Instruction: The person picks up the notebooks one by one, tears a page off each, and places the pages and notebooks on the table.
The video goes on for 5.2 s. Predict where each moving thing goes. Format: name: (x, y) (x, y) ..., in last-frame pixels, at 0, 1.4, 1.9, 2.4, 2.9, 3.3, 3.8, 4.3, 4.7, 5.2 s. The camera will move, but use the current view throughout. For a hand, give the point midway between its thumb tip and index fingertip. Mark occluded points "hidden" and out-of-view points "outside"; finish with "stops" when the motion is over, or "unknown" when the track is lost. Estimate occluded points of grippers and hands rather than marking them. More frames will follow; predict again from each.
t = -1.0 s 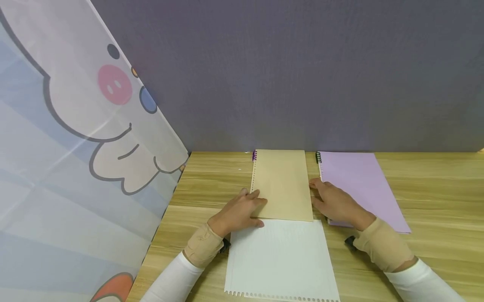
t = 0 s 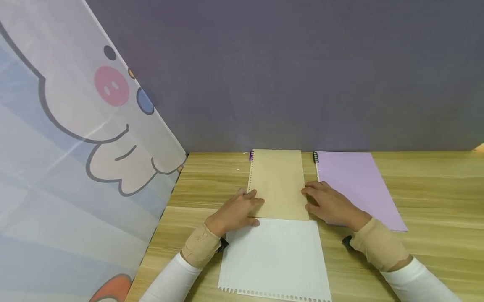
purple spiral notebook: (356, 189) (353, 189) (353, 188) (353, 188) (353, 188) (353, 187) (355, 185) (356, 180) (353, 180) (347, 180)
left hand: (261, 216) (321, 210) (336, 227) (336, 224) (333, 221) (331, 218) (330, 217) (329, 217) (328, 215) (325, 206)
right hand: (306, 201) (376, 185) (375, 185) (375, 184) (375, 184) (379, 179) (383, 170) (382, 162) (386, 158) (368, 161)

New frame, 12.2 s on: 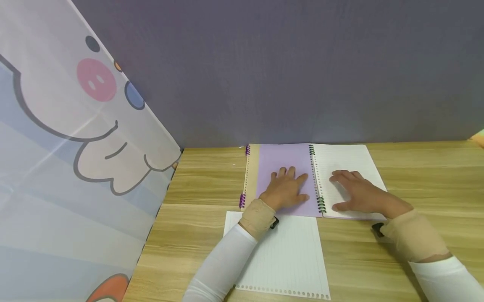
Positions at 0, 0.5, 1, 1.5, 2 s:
right hand: (335, 196) (327, 168) (321, 156) stops

